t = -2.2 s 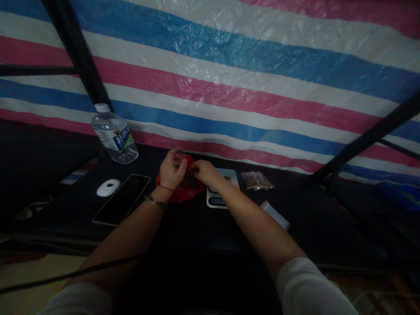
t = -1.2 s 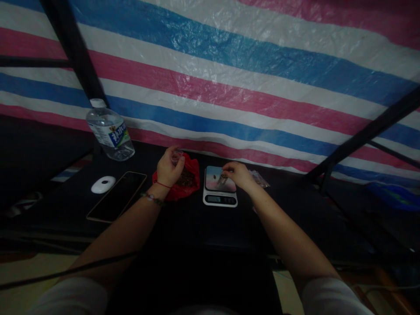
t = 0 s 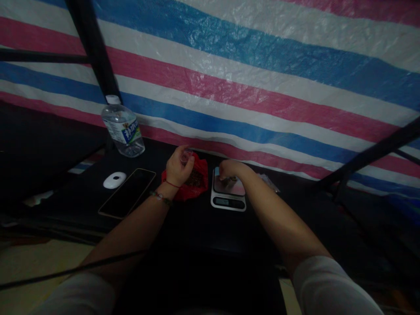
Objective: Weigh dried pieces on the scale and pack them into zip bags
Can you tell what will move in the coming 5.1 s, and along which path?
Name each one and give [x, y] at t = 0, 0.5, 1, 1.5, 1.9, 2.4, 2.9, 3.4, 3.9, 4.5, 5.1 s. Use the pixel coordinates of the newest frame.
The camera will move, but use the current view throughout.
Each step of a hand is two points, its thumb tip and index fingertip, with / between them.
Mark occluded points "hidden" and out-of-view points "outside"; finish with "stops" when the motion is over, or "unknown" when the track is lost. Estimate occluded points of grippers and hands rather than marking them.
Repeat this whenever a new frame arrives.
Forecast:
small clear measuring cup: [230, 182] [230, 182] [230, 182] [236, 181] [235, 181] [238, 178] [238, 181] [238, 179] [239, 179] hidden hidden
small clear zip bag: [186, 157] [190, 154] [203, 166] [223, 171] [217, 175] [218, 179] [223, 181] [220, 178] [211, 178] [213, 193] [232, 180]
left hand: [193, 157]/[188, 146] [192, 158]/[188, 146] [210, 172]/[207, 154] [228, 177]/[229, 160] [223, 181]/[220, 164] [222, 185]/[220, 176] [225, 190]/[227, 178] [222, 185]/[224, 174] [212, 167]/[223, 163] [221, 177]/[231, 191] [232, 188]/[229, 189]
right hand: [223, 182]/[225, 180] [200, 158]/[195, 157] [254, 170]/[250, 166] [231, 185]/[234, 172] [230, 185]/[233, 172] [234, 181]/[235, 170] [231, 184]/[231, 177] [231, 184]/[234, 168] [236, 182]/[235, 169] [227, 193]/[225, 191] [243, 177]/[243, 172]

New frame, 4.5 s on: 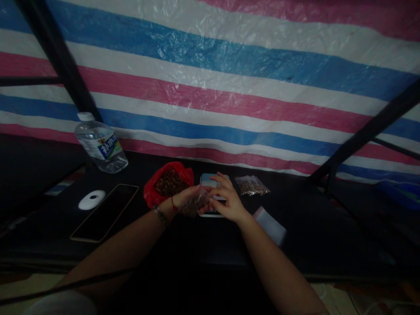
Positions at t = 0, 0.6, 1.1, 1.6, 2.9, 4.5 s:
small clear zip bag: [196, 201] [216, 185] [213, 193] [213, 191] [215, 193] [275, 189]
left hand: [202, 184]/[216, 197] [214, 195]/[214, 196] [212, 188]/[210, 189] [209, 184]/[207, 184] [211, 187]/[209, 188] [160, 161]/[155, 164]
right hand: [210, 200]/[208, 198] [226, 181]/[226, 176] [216, 188]/[218, 187] [220, 185]/[222, 185] [222, 186]/[223, 190] [242, 183]/[244, 171]

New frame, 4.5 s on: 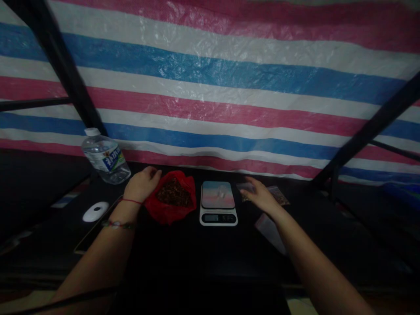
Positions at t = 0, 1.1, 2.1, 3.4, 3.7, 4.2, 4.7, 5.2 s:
small clear measuring cup: [220, 195] [181, 194] [176, 187] [177, 188] [181, 186] [185, 188] [186, 188] [189, 193]
left hand: [162, 172]/[157, 175] [165, 185]/[170, 184] [167, 178]/[169, 187] [166, 179]/[167, 186] [167, 178]/[168, 178] [176, 186]/[180, 186] [179, 189]/[184, 181] [183, 196]/[183, 195]
right hand: [243, 191]/[245, 178] [180, 200]/[177, 197] [171, 194]/[171, 186] [176, 195]/[173, 190] [179, 195]/[177, 185] [181, 195]/[181, 185] [182, 195]/[182, 184] [185, 203]/[183, 191]

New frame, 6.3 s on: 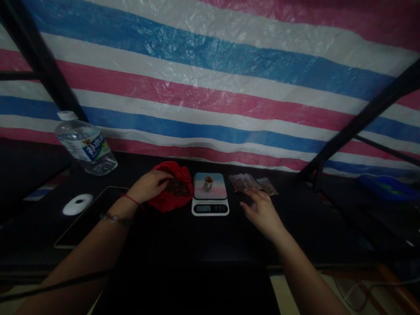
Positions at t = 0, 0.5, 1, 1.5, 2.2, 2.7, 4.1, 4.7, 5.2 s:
small clear zip bag: hidden [256, 216] [238, 193] [205, 186] [207, 178] [199, 187] [199, 187] [196, 174] [196, 189]
left hand: [169, 182]/[175, 179] [192, 178]/[197, 177] [196, 179]/[200, 174] [194, 187]/[195, 186] [195, 178]/[194, 183] [200, 185]/[198, 188] [195, 186]/[192, 186] [184, 171]/[182, 159] [198, 200]/[205, 178]
right hand: [242, 203]/[243, 192] [260, 228]/[253, 222] [244, 194]/[238, 197] [205, 176]/[200, 176] [212, 181]/[213, 172] [197, 189]/[194, 181] [200, 189]/[193, 184] [206, 184]/[200, 180] [195, 196]/[193, 186]

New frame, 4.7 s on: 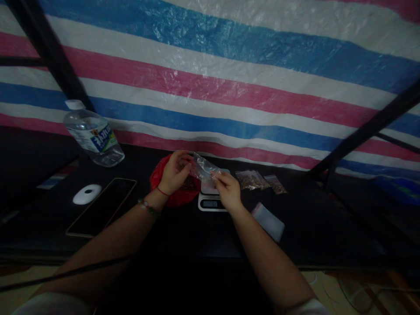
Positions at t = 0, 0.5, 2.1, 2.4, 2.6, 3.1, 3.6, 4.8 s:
small clear measuring cup: [216, 177] [216, 177] [219, 176] [220, 177] [220, 175] [198, 181] [178, 178] [181, 177]
small clear zip bag: [203, 168] [203, 184] [205, 178] [205, 177] [206, 174] [151, 156] [158, 159] [157, 160]
left hand: [191, 165]/[189, 153] [205, 195]/[212, 173] [209, 189]/[206, 174] [210, 189]/[207, 174] [207, 182]/[205, 171] [147, 144]/[151, 147] [154, 150]/[163, 154] [152, 150]/[159, 154]
right hand: [214, 179]/[208, 175] [202, 191]/[200, 181] [210, 183]/[215, 170] [212, 181]/[213, 171] [213, 180]/[220, 161] [198, 187]/[193, 177] [181, 182]/[175, 180] [184, 183]/[180, 182]

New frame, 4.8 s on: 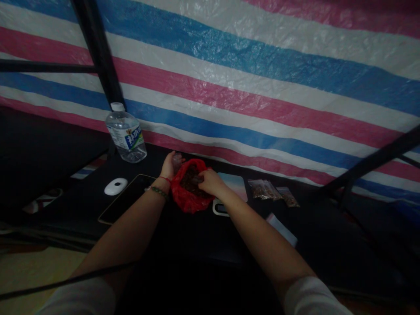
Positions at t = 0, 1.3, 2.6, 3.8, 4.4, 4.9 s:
small clear measuring cup: [198, 179] [201, 171] [191, 176] [237, 184] stops
small clear zip bag: [178, 161] hidden [178, 161] hidden [229, 190] [229, 191]
right hand: [200, 185]/[196, 184] [197, 179]/[197, 169] [188, 179]/[188, 177] [235, 188]/[235, 174] [240, 188]/[237, 186] [237, 197]/[230, 195]

